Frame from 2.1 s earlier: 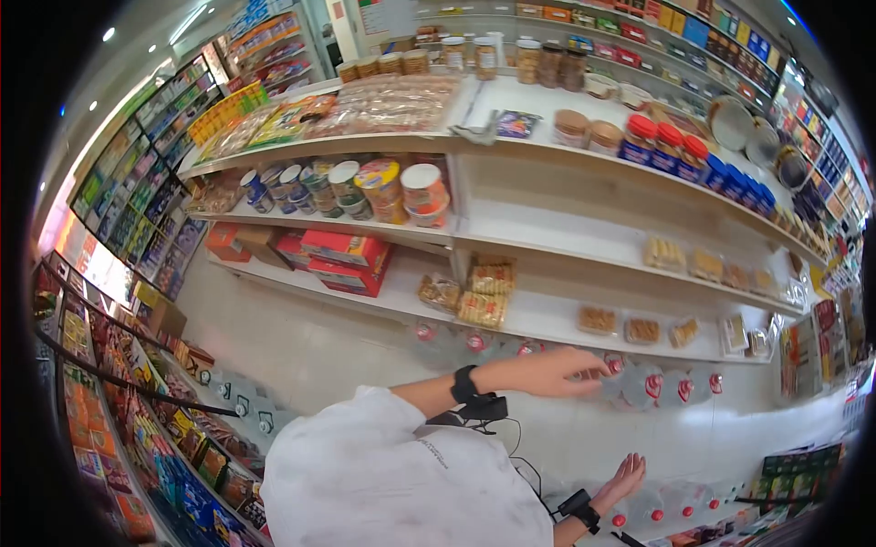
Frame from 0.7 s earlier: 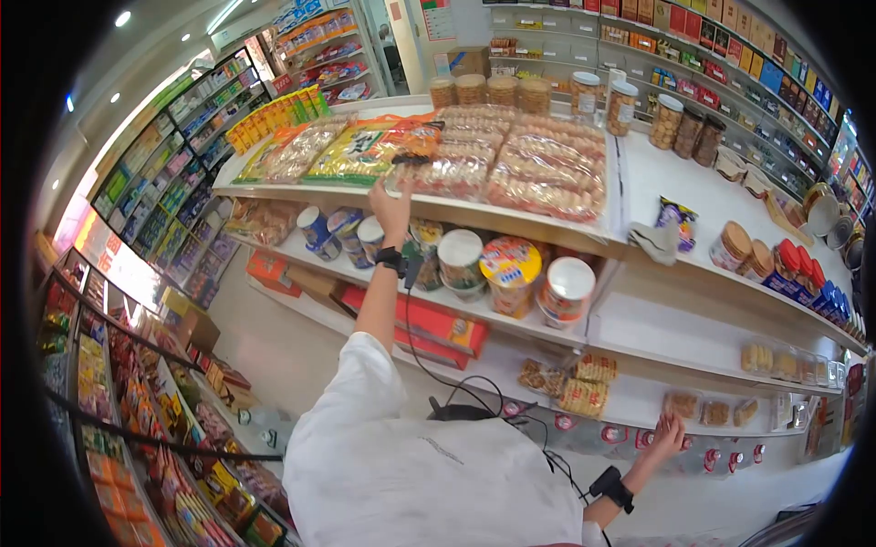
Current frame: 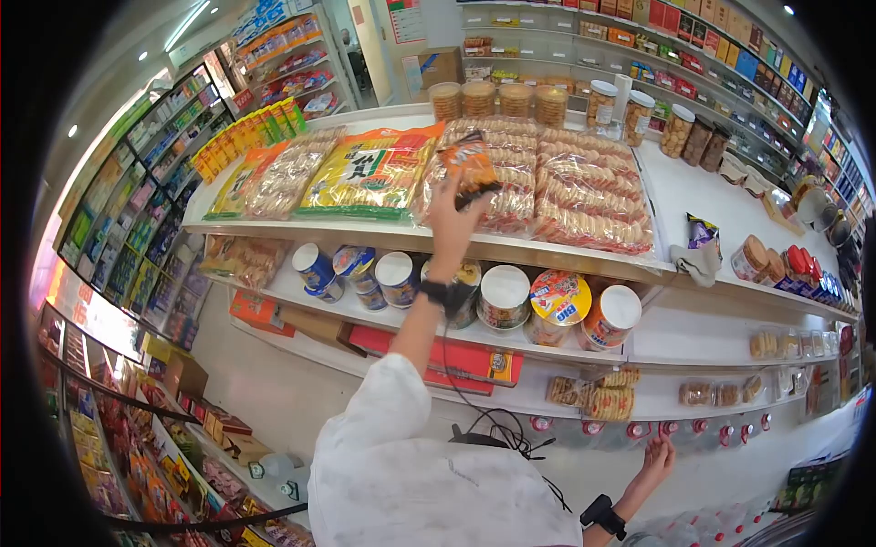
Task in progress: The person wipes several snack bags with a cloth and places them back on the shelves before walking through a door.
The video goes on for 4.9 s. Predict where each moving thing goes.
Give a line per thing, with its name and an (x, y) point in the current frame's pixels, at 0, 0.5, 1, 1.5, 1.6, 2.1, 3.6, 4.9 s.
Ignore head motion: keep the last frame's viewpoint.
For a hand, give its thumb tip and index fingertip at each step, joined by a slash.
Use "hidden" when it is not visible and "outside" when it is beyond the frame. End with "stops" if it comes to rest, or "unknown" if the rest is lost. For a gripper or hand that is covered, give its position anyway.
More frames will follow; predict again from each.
orange snack bag: (469, 168) (675, 454) (748, 541) hidden hidden hidden outside hidden
left hand: (492, 201)/(466, 175) (634, 474)/(667, 441) (711, 513)/(705, 508) (735, 544)/(731, 543) (737, 546)/(737, 541) outside (770, 529)/(765, 530) outside
right hand: (668, 443)/(662, 438) (671, 466)/(669, 445) (699, 527)/(711, 511) outside outside outside outside (618, 465)/(612, 465)

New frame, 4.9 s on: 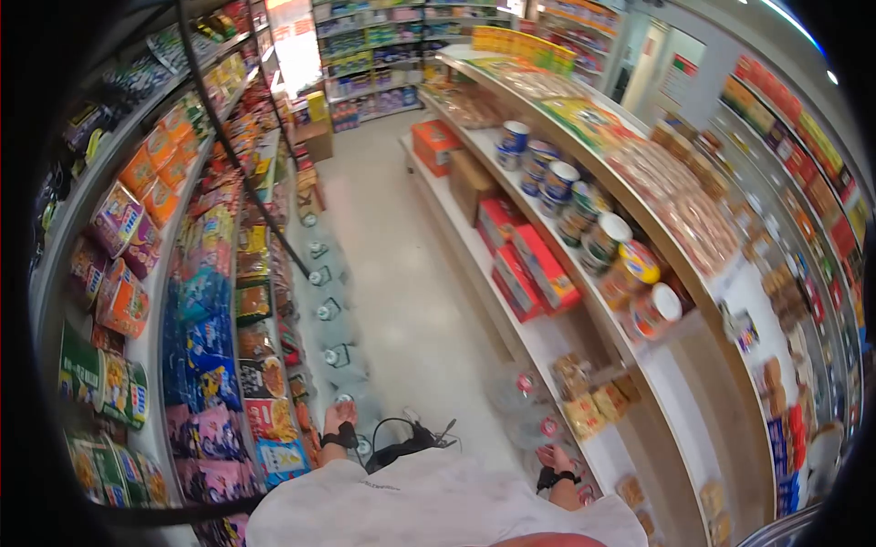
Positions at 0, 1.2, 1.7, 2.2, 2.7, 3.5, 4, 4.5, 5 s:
left hand: (338, 402)/(344, 399) (314, 135)/(303, 141) (342, 78)/(342, 80) (353, 64)/(351, 68) (394, 45)/(396, 48) (483, 41)/(484, 44) (533, 52)/(534, 57) (580, 66)/(580, 70) (610, 73)/(609, 77)
right hand: (552, 444)/(546, 444) (367, 134)/(374, 137) (341, 76)/(341, 85) (383, 63)/(389, 66) (419, 54)/(421, 64) (481, 57)/(484, 63) (534, 57)/(536, 63) (593, 80)/(595, 85) (630, 71)/(629, 74)

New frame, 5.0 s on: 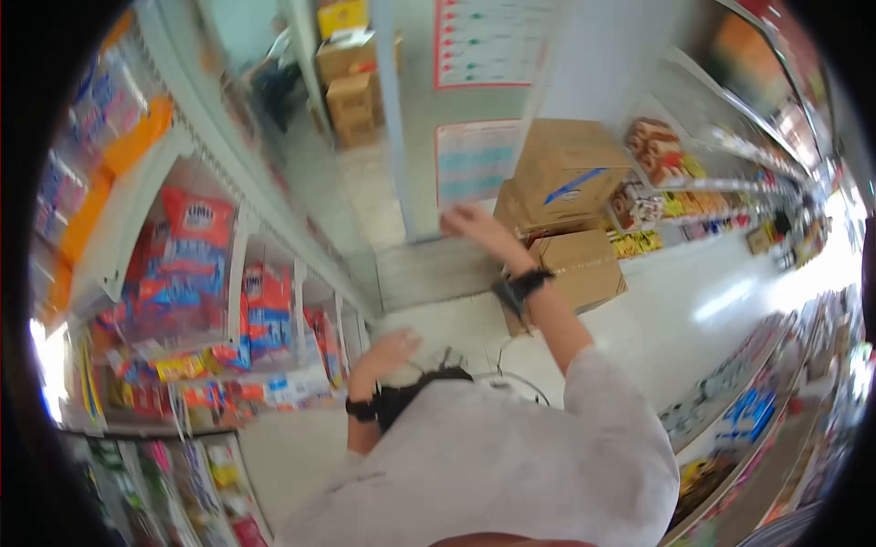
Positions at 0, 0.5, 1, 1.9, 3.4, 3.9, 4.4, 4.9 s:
frosted glass door with posters: (472, 109) (473, 79) (450, 75) (414, 61) (399, 87) stops
left hand: (422, 345)/(414, 337) (375, 271)/(365, 280) (393, 192)/(383, 213) (442, 188)/(431, 214) (437, 256)/(432, 275) (458, 477)/(453, 476) outside outside
right hand: (449, 215)/(444, 220) (403, 63)/(409, 60) (400, 52)/(399, 54) (372, 51)/(369, 55) (409, 165)/(405, 171) (401, 388)/(394, 389) (307, 518)/(308, 511) outside

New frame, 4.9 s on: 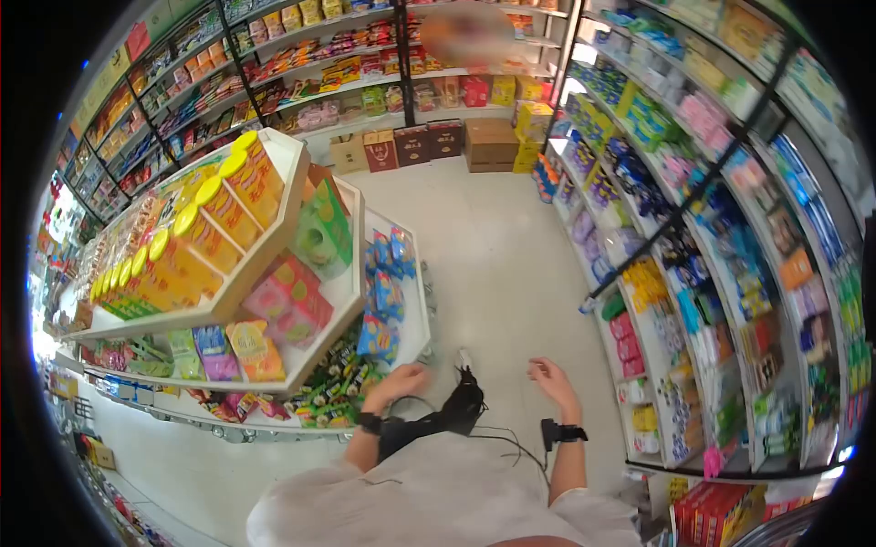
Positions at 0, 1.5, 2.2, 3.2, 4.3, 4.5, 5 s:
left hand: (428, 372)/(430, 376) (292, 126)/(297, 128) (203, 128)/(205, 132) (144, 175)/(147, 177) (86, 227)/(84, 231) (79, 239)/(77, 243) (75, 232)/(73, 235)
right hand: (535, 368)/(535, 365) (367, 104)/(368, 109) (256, 122)/(258, 124) (242, 149)/(246, 150) (141, 176)/(142, 179) (141, 176)/(142, 179) (136, 182)/(137, 185)

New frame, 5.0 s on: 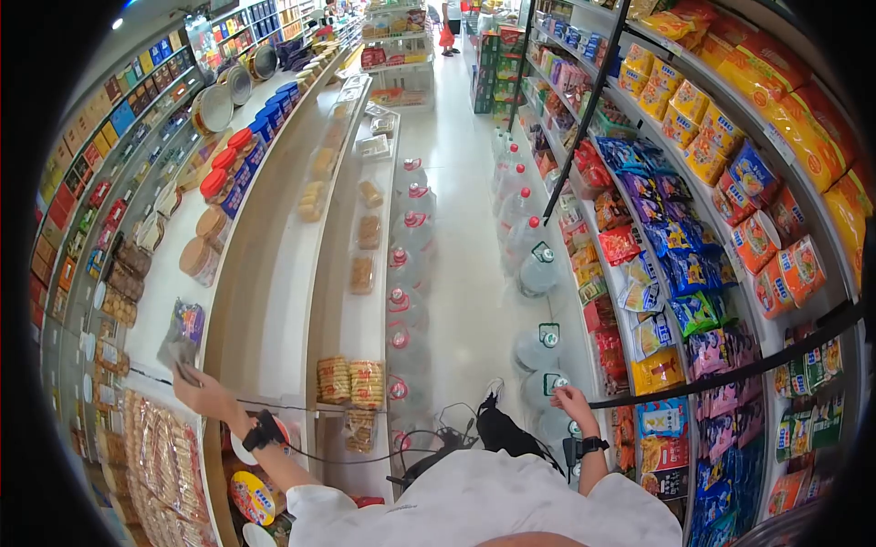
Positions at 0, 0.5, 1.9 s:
gray cloth: (178, 350) (538, 296) hidden
left hand: (185, 366)/(174, 363) (515, 279)/(515, 265) (402, 226)/(403, 229)
right hand: (558, 389)/(552, 392) (571, 311)/(561, 303) (560, 411)/(555, 415)

